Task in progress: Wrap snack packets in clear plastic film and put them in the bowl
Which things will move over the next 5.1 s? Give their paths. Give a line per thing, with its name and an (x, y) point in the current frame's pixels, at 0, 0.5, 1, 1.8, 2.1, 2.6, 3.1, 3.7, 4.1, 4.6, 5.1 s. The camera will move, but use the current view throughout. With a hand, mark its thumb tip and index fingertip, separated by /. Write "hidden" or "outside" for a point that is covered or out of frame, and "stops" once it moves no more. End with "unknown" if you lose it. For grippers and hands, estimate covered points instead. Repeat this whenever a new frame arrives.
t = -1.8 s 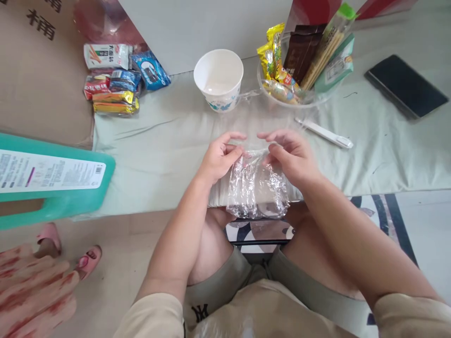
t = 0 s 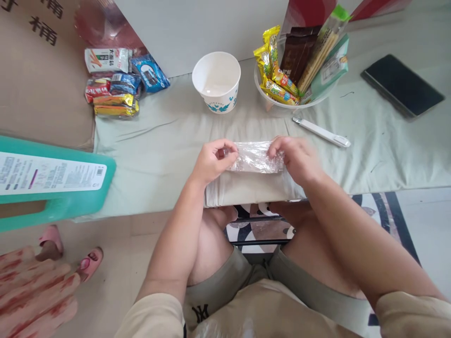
clear plastic film: (255, 157) (251, 165) (254, 156) (213, 108) hidden hidden hidden hidden hidden hidden hidden
clear plastic film: hidden hidden hidden hidden hidden hidden hidden hidden (237, 138) (233, 125) (245, 130)
blue snack packets: (151, 74) (151, 74) (151, 74) (151, 74) (151, 74) (151, 74) (147, 72) (146, 88) (238, 137) (233, 123) (244, 128)
white utility knife: (322, 132) (322, 132) (322, 132) (322, 132) (322, 132) (322, 132) (322, 132) (322, 132) (322, 132) (314, 127) (267, 137)
left hand: (236, 152)/(236, 153) (238, 150)/(229, 128) (254, 156)/(253, 150) (216, 118)/(210, 119) (214, 92)/(217, 86) (189, 39)/(191, 50) (163, 102)/(139, 69) (163, 106)/(148, 87) (227, 134)/(235, 134) (234, 125)/(214, 109) (247, 140)/(230, 115)
right hand: (270, 143)/(273, 153) (258, 167)/(259, 159) (255, 162)/(254, 158) (265, 137)/(262, 132) (259, 130)/(254, 129) (255, 129)/(247, 134) (224, 147)/(222, 148) (229, 147)/(226, 148) (247, 144)/(252, 138) (312, 134)/(315, 126) (269, 142)/(257, 145)

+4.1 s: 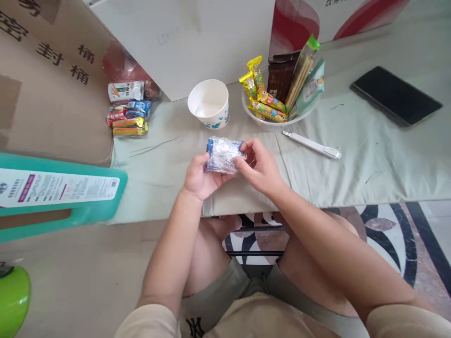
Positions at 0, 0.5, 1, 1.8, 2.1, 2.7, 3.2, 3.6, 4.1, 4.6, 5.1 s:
clear plastic film: (225, 155) (223, 142) (235, 146) (236, 159) (236, 162) (237, 164) (224, 157) (229, 159) (236, 160) (239, 171) (240, 185)
blue snack packets: (225, 155) (222, 143) (233, 146) (234, 159) (236, 162) (239, 166) (239, 167) (237, 166) (236, 166) (240, 171) (244, 174)
white utility knife: (313, 145) (304, 140) (253, 154) (274, 149) (289, 144) (302, 144) stops
left hand: (214, 153)/(225, 151) (222, 144)/(208, 129) (235, 156)/(221, 133) (231, 165)/(220, 148) (241, 174)/(234, 156) (228, 162)/(225, 166) (200, 150)/(199, 154) (224, 155)/(219, 158) (196, 164)/(198, 164) (212, 163)/(214, 164) (208, 204)/(205, 212)
right hand: (233, 160)/(239, 155) (303, 146)/(305, 138) (255, 157)/(247, 160) (274, 152)/(270, 149) (288, 148)/(285, 142) (266, 158)/(260, 156) (254, 168)/(243, 156) (257, 175)/(242, 169) (293, 160)/(286, 164) (266, 163)/(263, 164) (276, 195)/(276, 195)

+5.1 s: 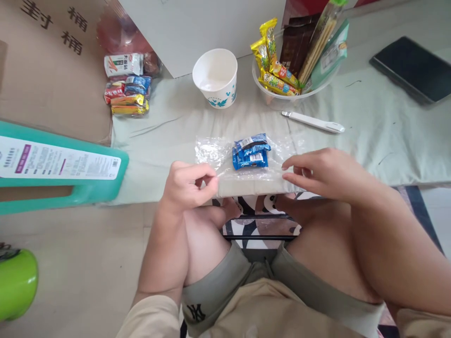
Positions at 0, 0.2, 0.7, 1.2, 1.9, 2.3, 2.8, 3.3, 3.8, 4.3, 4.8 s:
clear plastic film: (248, 161) (254, 176) (249, 174) (243, 180) (236, 178) (236, 178) (242, 184) (246, 181) (256, 167) (253, 169) (250, 174)
blue snack packets: (251, 152) (251, 152) (248, 160) (244, 163) (243, 165) (243, 166) (246, 169) (260, 165) (309, 19) (297, 73) (297, 73)
left hand: (215, 179)/(211, 188) (222, 191)/(220, 195) (212, 159)/(217, 154) (212, 155)/(218, 152) (200, 132)/(199, 136) (193, 136)/(188, 129) (230, 133)/(240, 139) (221, 133)/(237, 138) (235, 137)/(246, 147) (237, 138)/(246, 151) (223, 129)/(238, 133)
right hand: (285, 172)/(283, 174) (282, 174)/(275, 170) (265, 166)/(255, 146) (254, 180)/(235, 160) (253, 180)/(235, 162) (253, 180)/(235, 162) (244, 180)/(240, 161) (253, 176)/(248, 154) (288, 45)/(317, 11) (321, 129)/(308, 93) (278, 180)/(269, 177)

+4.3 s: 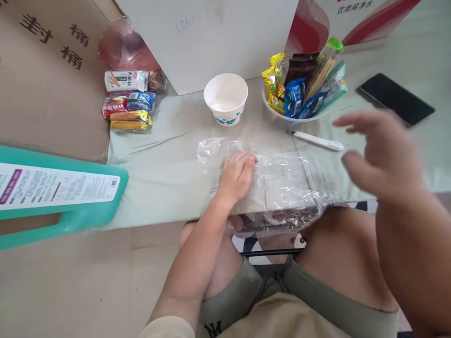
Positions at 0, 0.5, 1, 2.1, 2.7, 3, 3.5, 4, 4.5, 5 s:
clear plastic film: (268, 185) (263, 190) (277, 182) (284, 188) (279, 189) (278, 184) (270, 176) (268, 175) (265, 183) (272, 185)
left hand: (252, 156)/(258, 167) (237, 147)/(250, 150) (230, 143)/(244, 148) (229, 180)/(235, 181) (237, 221)/(243, 221) (216, 174)/(219, 183) (223, 185)/(217, 185) (229, 188)/(220, 180) (222, 187)/(221, 192) (217, 193)/(223, 174)
right hand: (335, 149)/(324, 119) (295, 196)/(284, 193) (307, 152)/(307, 136) (322, 176)/(326, 184) (320, 171)/(321, 176) (315, 159)/(317, 161) (311, 157)/(313, 159) (317, 163)/(317, 172) (310, 174)/(313, 173) (308, 181)/(305, 163)

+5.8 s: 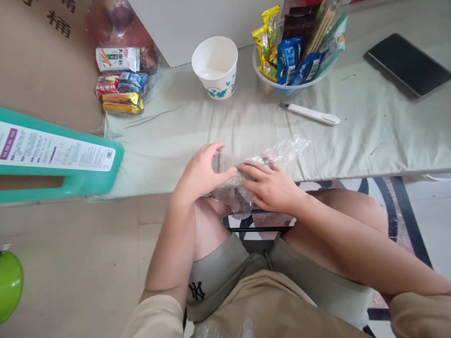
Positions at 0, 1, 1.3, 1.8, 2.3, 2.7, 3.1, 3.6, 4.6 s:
clear plastic film: (255, 171) (249, 152) (244, 122) (253, 146) (253, 159) (250, 159) (253, 154) (251, 146) (253, 141)
left hand: (232, 169)/(227, 147) (238, 145)/(236, 145) (225, 127)/(218, 131) (243, 138)/(249, 138) (236, 131)/(240, 133) (234, 135)/(235, 123) (226, 121)/(237, 128) (241, 137)/(236, 115) (240, 133)/(235, 126)
right hand: (253, 191)/(246, 190) (254, 175)/(254, 175) (273, 129)/(273, 118) (270, 130)/(262, 133) (273, 127)/(277, 135) (263, 138)/(268, 133) (270, 134)/(272, 136) (267, 141)/(280, 113) (271, 134)/(272, 142)

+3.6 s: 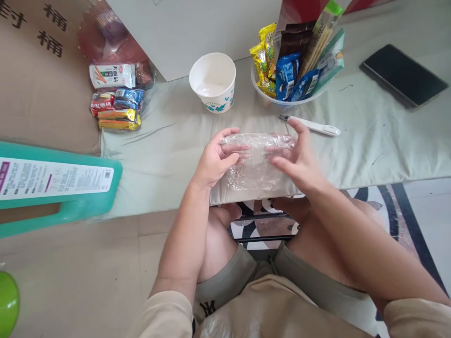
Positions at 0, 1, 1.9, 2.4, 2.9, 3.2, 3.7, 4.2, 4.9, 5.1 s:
clear plastic film: (255, 161) (257, 158) (266, 165) (259, 90) hidden hidden hidden hidden hidden hidden
white utility knife: (312, 126) (312, 126) (312, 126) (312, 126) (312, 126) (312, 126) (312, 126) (312, 126) (304, 122) (299, 128)
film-wrapped blue and brown snack packets: (128, 100) (128, 100) (128, 100) (128, 100) (128, 100) (128, 100) (136, 105) (200, 141) (250, 136) (247, 131)
left hand: (244, 155)/(237, 131) (243, 151)/(237, 142) (254, 149)/(256, 153) (227, 128)/(223, 120) (176, 117)/(172, 118) (174, 123)/(166, 128) (174, 128)/(166, 139) unknown
right hand: (271, 157)/(282, 128) (275, 152)/(276, 158) (276, 149)/(273, 155) (260, 107)/(268, 102) unknown

